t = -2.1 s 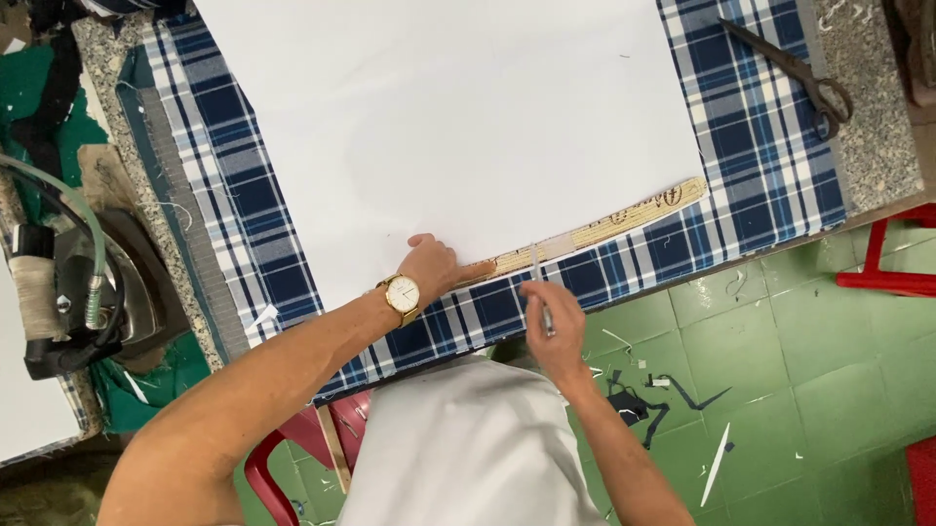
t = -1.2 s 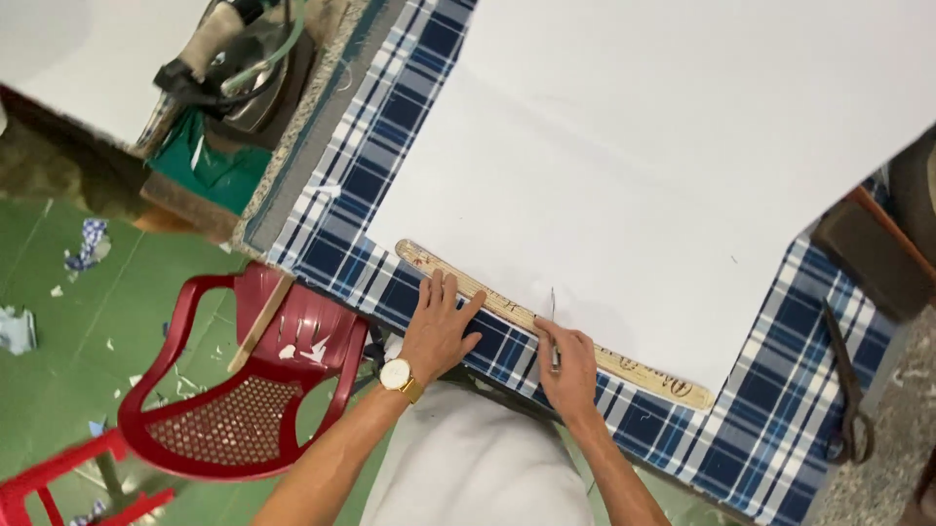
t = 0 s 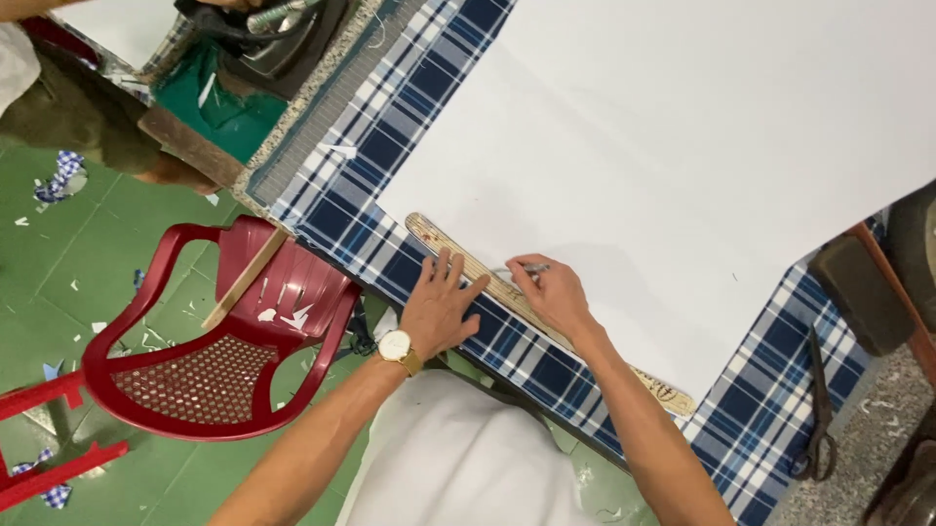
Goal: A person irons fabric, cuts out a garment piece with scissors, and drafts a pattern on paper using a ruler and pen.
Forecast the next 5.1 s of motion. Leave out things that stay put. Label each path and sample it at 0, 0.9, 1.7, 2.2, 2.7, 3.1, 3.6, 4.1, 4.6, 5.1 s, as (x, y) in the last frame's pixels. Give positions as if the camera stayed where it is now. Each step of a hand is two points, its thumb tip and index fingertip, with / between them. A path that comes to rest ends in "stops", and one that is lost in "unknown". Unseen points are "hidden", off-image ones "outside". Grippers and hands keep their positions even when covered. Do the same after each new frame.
silver pen: (524, 269) (616, 384) (565, 300) (713, 393) (678, 427) (673, 426) (672, 426) (687, 423) (648, 361) (660, 362)
left hand: (478, 318)/(485, 279) (563, 367)/(562, 337) (569, 379)/(572, 341) (560, 376)/(568, 339) (565, 381)/(572, 342) (630, 423)/(632, 382) stops
right hand: (511, 268)/(508, 268) (612, 394)/(601, 376) (558, 303)/(545, 299) (690, 389)/(678, 387) (668, 432)/(664, 413) (662, 434)/(658, 415) (661, 433)/(657, 412) (677, 424)/(671, 404) (640, 360)/(630, 354) (652, 363)/(642, 359)

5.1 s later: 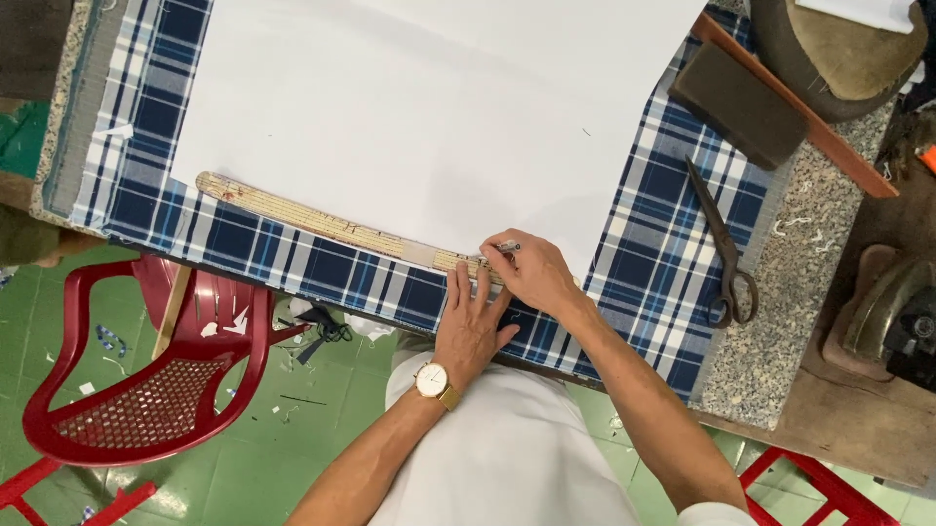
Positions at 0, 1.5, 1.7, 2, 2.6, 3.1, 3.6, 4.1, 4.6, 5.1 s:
curved wooden ruler: (380, 243) (402, 246) (396, 247) (383, 248) (388, 143) (386, 137) (386, 137) (386, 137) (386, 137) (382, 154)
silver pen: (502, 247) hidden hidden (689, 446) (604, 368) (578, 330) (584, 324) (599, 361) (519, 335) (502, 325)
left hand: (517, 327)/(510, 282) (513, 323)/(515, 282) (496, 319)/(510, 282) (430, 279)/(442, 253) (426, 172)/(441, 143) (467, 306)/(482, 283) (467, 307)/(483, 282) (456, 317)/(473, 290) (330, 174)/(334, 137) (424, 203)/(426, 157)

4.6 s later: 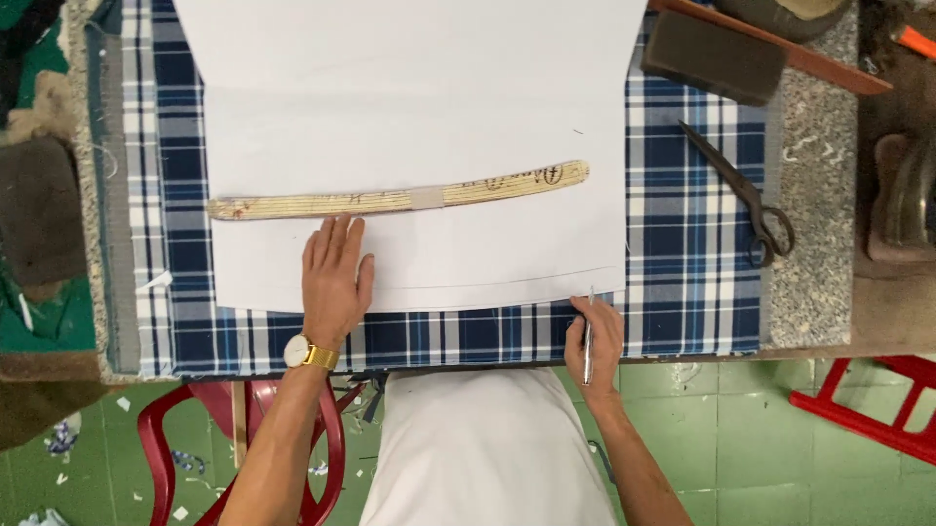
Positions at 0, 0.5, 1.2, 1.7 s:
curved wooden ruler: (401, 200) (402, 216) (436, 275) (446, 275)
silver pen: (588, 340) (568, 337) (573, 313) (572, 314)
left hand: (369, 254)/(362, 221) (457, 248)/(445, 206) (486, 316)/(478, 270) (459, 316)/(441, 275)
right hand: (581, 317)/(573, 301) (565, 321)/(556, 300) (567, 302)/(565, 278) (567, 300)/(565, 281)

